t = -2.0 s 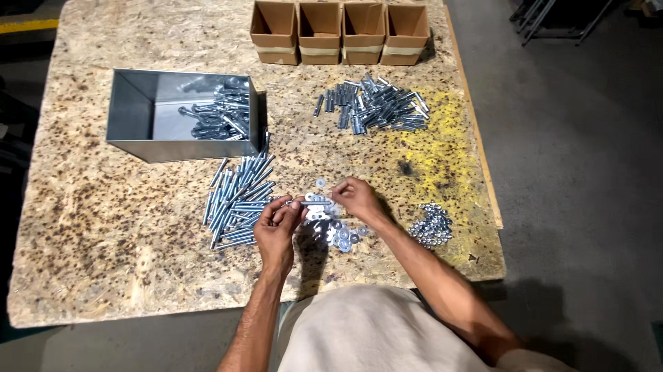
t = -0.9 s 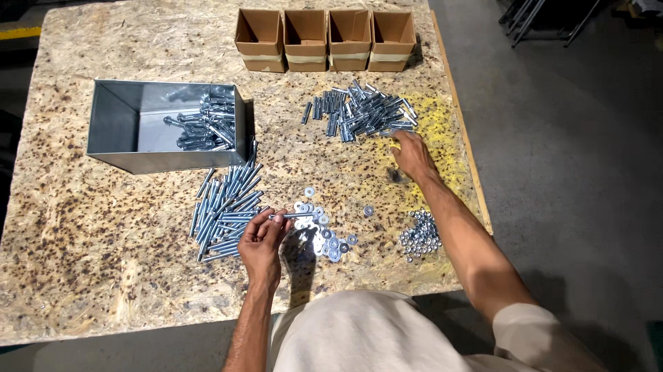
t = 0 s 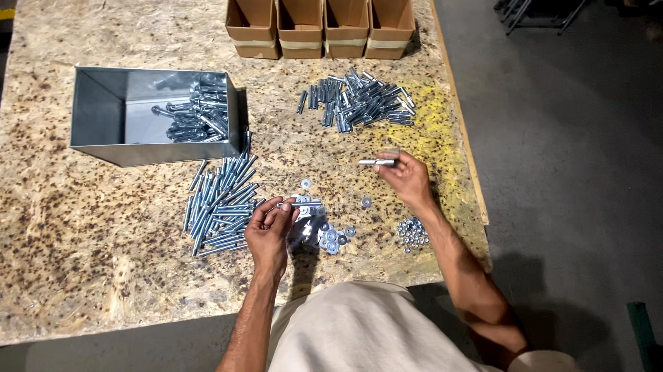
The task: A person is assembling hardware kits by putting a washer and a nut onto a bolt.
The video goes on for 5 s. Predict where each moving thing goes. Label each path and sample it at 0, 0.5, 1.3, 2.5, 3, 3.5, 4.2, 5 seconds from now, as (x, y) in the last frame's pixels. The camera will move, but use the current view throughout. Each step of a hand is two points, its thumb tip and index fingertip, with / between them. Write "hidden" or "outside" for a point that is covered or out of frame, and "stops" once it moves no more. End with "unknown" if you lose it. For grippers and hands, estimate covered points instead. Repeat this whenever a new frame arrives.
steel bolt: (299, 205) (309, 194) (310, 197) (312, 195) (317, 198) (311, 195) (311, 197) (316, 198)
metal anchor sleeve: (377, 162) (353, 189) (313, 196) (316, 194) (321, 197) (315, 194) (315, 196) (319, 198)
flat steel washer: (366, 203) (365, 204) (365, 205) (337, 188) (338, 193) (332, 190) (332, 192) (336, 195)
small hex nut: hidden hidden hidden hidden hidden hidden (412, 205) (372, 192)
left hand: (287, 206)/(280, 198) (295, 199)/(288, 190) (295, 206)/(291, 194) (298, 204)/(293, 194) (305, 206)/(299, 196) stops
right hand: (375, 170)/(381, 154) (358, 198)/(356, 184) (363, 215)/(362, 205) (341, 194)/(340, 185) (338, 204)/(342, 177) (388, 180)/(390, 163) (408, 209)/(411, 199) (372, 197)/(373, 182)

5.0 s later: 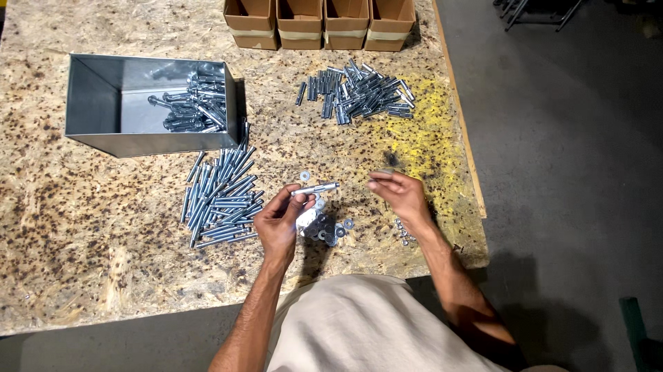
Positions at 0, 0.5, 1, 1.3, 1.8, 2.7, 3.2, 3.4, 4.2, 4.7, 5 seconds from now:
steel bolt: (315, 188) (321, 190) (323, 190) (324, 191) (323, 190) (327, 192) (231, 121) hidden hidden hidden hidden
metal anchor sleeve: (318, 188) (326, 189) (327, 190) (328, 190) (327, 189) (331, 192) (235, 121) hidden hidden hidden hidden
flat steel washer: (336, 185) (343, 187) (345, 188) (345, 189) (345, 188) (348, 190) (247, 120) hidden hidden hidden hidden
small hex nut: (371, 183) (347, 187) (349, 188) (349, 189) (349, 187) (352, 189) (252, 120) hidden hidden hidden hidden
left hand: (302, 197)/(297, 186) (308, 198)/(302, 187) (310, 198)/(304, 187) (310, 197)/(306, 186) (310, 198)/(305, 186) (314, 201)/(311, 189) (229, 122)/(226, 125) (174, 99)/(169, 94) (191, 108)/(197, 103) (255, 183)/(255, 180) (252, 179)/(251, 177)
right hand: (371, 188)/(372, 173) (346, 195)/(349, 177) (348, 192)/(351, 184) (350, 190)/(350, 185) (353, 191)/(351, 181) (354, 193)/(352, 184) (370, 180)/(375, 158) (385, 194)/(386, 175) (412, 176)/(397, 166) (395, 200)/(383, 186) (411, 197)/(394, 184)

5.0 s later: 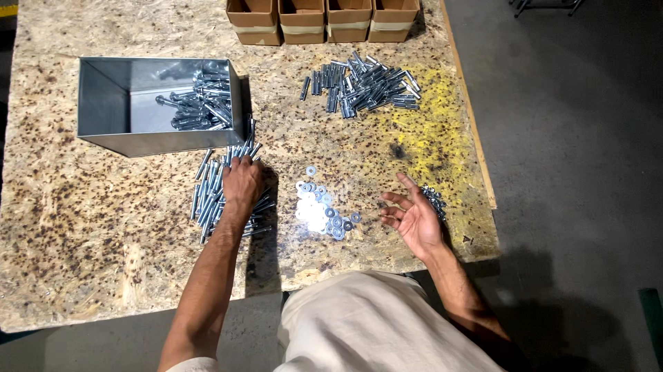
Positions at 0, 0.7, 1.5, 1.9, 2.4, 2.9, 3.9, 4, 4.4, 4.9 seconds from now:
steel bolt: hidden (263, 177) (342, 211) (344, 207) (334, 196) (323, 189) (330, 192) (329, 193) (319, 188) (323, 188)
metal anchor sleeve: hidden hidden hidden hidden hidden hidden (383, 144) (382, 149) (368, 176) (360, 181)
left hand: (258, 174)/(257, 173) (255, 158)/(254, 152) (331, 213)/(333, 209) (330, 213)/(333, 204) (317, 200)/(322, 199) (308, 193)/(312, 192) (313, 199)/(317, 196) (314, 200)/(318, 195) (299, 197)/(303, 191) (305, 196)/(309, 192)
right hand: (416, 187)/(399, 175) (405, 184)/(387, 177) (355, 217)/(349, 206) (361, 215)/(354, 207) (368, 144)/(367, 139) (361, 98)/(354, 85) (384, 145)/(385, 143) (383, 150)/(380, 143) (371, 178)/(365, 169) (363, 183)/(357, 175)

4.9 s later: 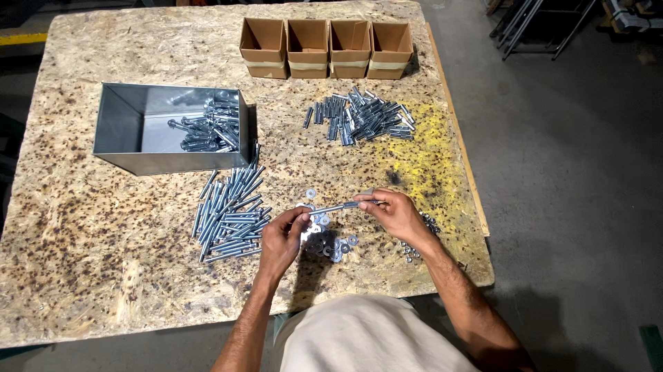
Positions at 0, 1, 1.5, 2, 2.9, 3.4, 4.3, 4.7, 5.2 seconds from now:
steel bolt: (324, 210) (324, 204) (338, 213) (328, 206) (322, 209) (322, 209) (316, 208) stops
metal anchor sleeve: (359, 204) (359, 198) (344, 212) (331, 206) (325, 209) (325, 208) (319, 208) stops
small hex nut: hidden hidden hidden hidden (419, 214) (412, 211) (369, 215) (370, 218) hidden
flat steel washer: hidden hidden hidden hidden hidden hidden hidden (326, 218) (334, 202)
left hand: (306, 217)/(311, 213) (305, 209)/(309, 206) (325, 219)/(326, 207) (311, 213)/(312, 202) (306, 216)/(307, 207) (306, 214)/(306, 205) (300, 214)/(300, 204) stops
right hand: (362, 205)/(357, 198) (361, 199)/(356, 191) (351, 217)/(347, 202) (361, 194)/(357, 188) (413, 218)/(416, 212) (410, 217)/(411, 212) (371, 221)/(368, 215) (323, 226)/(327, 216) (334, 201)/(337, 195)

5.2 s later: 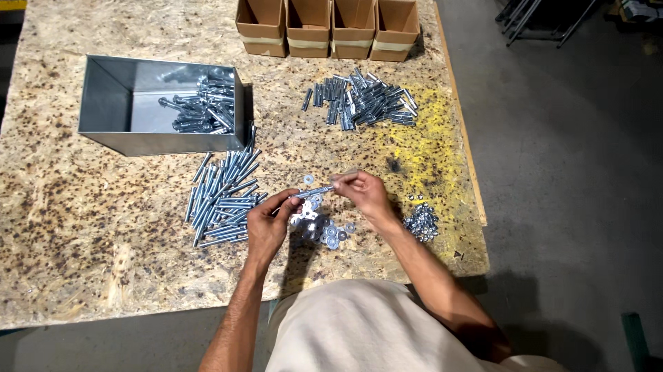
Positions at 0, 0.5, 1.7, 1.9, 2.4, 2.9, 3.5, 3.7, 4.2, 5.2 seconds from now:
steel bolt: (313, 192) (320, 193) (323, 189) (323, 191) (325, 190) (325, 191) (328, 192) (328, 192) (330, 189) hidden
metal anchor sleeve: (316, 191) (324, 192) (325, 189) (326, 191) (328, 190) (328, 191) (332, 191) (331, 192) (332, 189) hidden
left hand: (295, 199)/(296, 190) (304, 199)/(305, 189) (304, 194)/(304, 185) (306, 195)/(306, 185) (307, 196)/(306, 185) (309, 196)/(309, 184) (313, 197)/(312, 186) (314, 200)/(312, 188) (316, 199)/(312, 186) (206, 88)/(207, 86)
right hand: (334, 186)/(338, 181) (334, 201)/(341, 173) (346, 193)/(344, 179) (347, 194)/(346, 180) (355, 188)/(351, 174) (353, 195)/(352, 183) (351, 192)/(350, 182) (351, 191)/(349, 185) (352, 189)/(351, 177) (372, 195)/(368, 183)

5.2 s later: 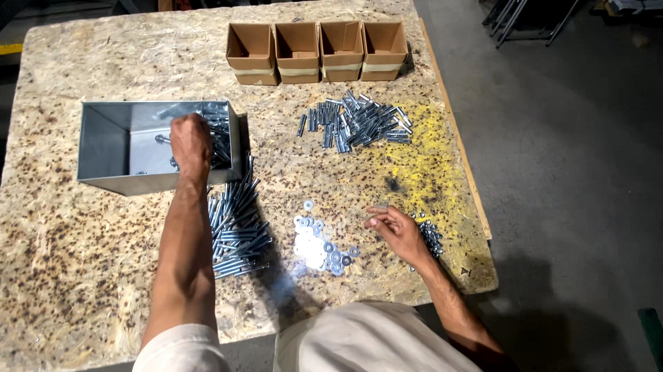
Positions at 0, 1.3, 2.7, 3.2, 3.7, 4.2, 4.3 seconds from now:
steel bolt: hidden hidden (313, 215) (318, 212) (330, 225) (333, 235) (331, 228)
metal anchor sleeve: hidden hidden hidden (362, 198) (361, 218) (348, 230) (339, 224)
left hand: (203, 124)/(204, 122) (242, 217)/(245, 217) (312, 228)/(312, 215) (309, 223)/(312, 214) (314, 236)/(317, 230) (328, 244)/(329, 231) (317, 239)/(320, 228)
right hand: (373, 223)/(369, 210) (362, 240)/(358, 233) (347, 140)/(345, 133) (358, 202)/(359, 191) (356, 224)/(357, 212) (339, 244)/(340, 227) (339, 237)/(340, 208)

